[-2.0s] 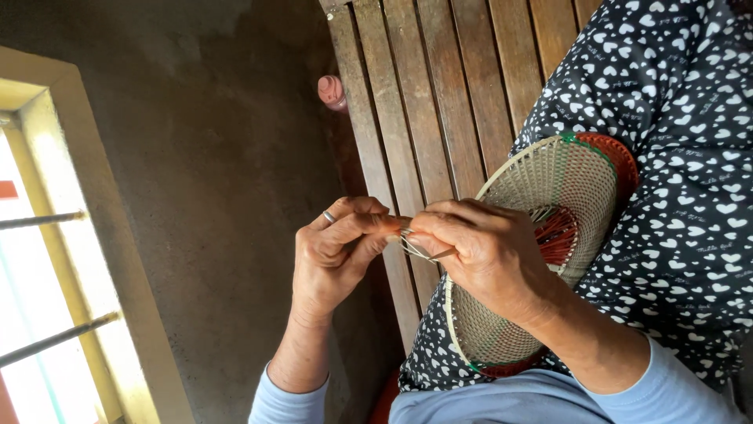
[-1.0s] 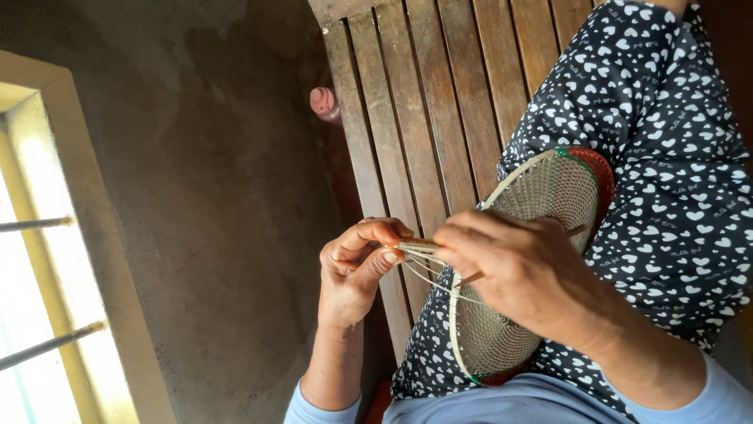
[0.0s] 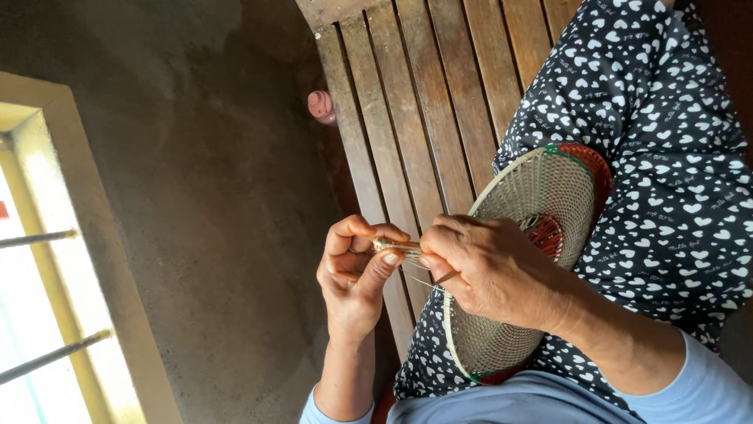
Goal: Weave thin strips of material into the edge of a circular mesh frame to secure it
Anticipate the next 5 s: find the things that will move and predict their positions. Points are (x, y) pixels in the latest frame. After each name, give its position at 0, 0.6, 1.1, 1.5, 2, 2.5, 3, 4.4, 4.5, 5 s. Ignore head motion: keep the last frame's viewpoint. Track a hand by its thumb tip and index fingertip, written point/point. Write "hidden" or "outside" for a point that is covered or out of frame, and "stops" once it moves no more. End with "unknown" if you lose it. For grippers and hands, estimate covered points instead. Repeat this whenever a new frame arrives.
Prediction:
round woven mesh basket frame: (527, 251) (530, 254) (521, 250) (521, 251) (522, 252) (525, 251) (526, 249) (545, 252) stops
thin pale weaving strips: (406, 256) (402, 252) (395, 255) (395, 256) (394, 254) (395, 254) (395, 255) (411, 270) (406, 267) (402, 262)
left hand: (395, 254)/(372, 236) (385, 242)/(382, 241) (374, 246)/(374, 238) (372, 249)/(376, 241) (380, 245)/(379, 239) (380, 246)/(377, 238) (382, 251)/(381, 235) (398, 267)/(393, 254) (387, 267)/(384, 254) (378, 264)/(376, 252)
right hand: (426, 257)/(440, 264) (375, 297)/(400, 235) (416, 254)/(412, 254) (428, 249)/(412, 253) (411, 252)/(408, 255) (405, 251)/(414, 255) (403, 247)/(410, 253) (414, 261)/(414, 263) (420, 265)/(416, 261) (417, 260)/(421, 261)

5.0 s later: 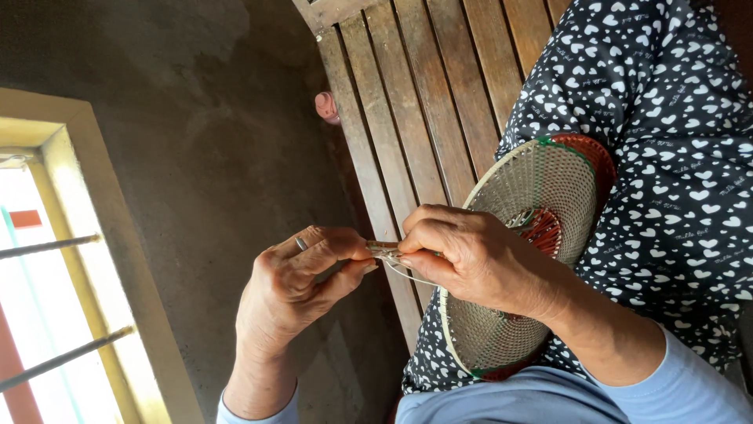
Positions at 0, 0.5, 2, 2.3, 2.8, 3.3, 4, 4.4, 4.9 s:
small brown pointed tool: hidden hidden (437, 260) (438, 272) (443, 277) (448, 282) (435, 290) (432, 288) hidden
left hand: (369, 262)/(365, 249) (374, 254)/(367, 250) (385, 255)/(376, 238) (380, 249)/(381, 243) (389, 259)/(380, 238) (384, 258)/(379, 243) (390, 261)/(377, 244) (383, 252)/(369, 242) (377, 251)/(378, 247)
right hand: (407, 257)/(410, 258) (405, 249)/(417, 255) (403, 250)/(400, 242) (398, 247)/(401, 245) (443, 259)/(428, 263) (419, 249)/(429, 262) (415, 258)/(430, 265) (429, 260)/(435, 271) (375, 281)/(406, 225)

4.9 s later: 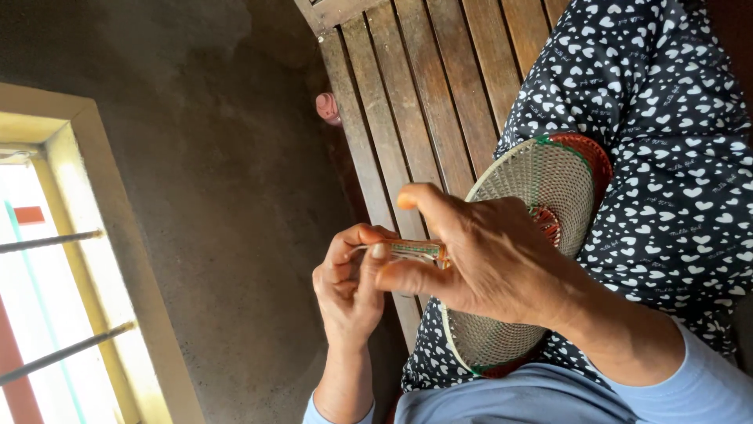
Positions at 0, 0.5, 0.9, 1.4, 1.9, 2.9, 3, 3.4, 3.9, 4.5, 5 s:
left hand: (379, 245)/(380, 241) (370, 240)/(371, 233) (364, 243)/(372, 234) (367, 244)/(371, 235) (366, 244)/(370, 237) (390, 248)/(392, 238) (389, 247)/(392, 237) (391, 248)/(388, 240) (382, 242)/(379, 236) (371, 243)/(371, 242) (369, 240)/(371, 241)
right hand: (378, 272)/(409, 219) (416, 245)/(406, 245) (420, 246)/(408, 248) (414, 246)/(409, 251) (408, 243)/(402, 250) (405, 258)/(406, 255) (409, 251)/(414, 257) (408, 244)/(408, 254) (412, 252)/(408, 249) (410, 251)/(410, 247) (407, 251)/(413, 253)

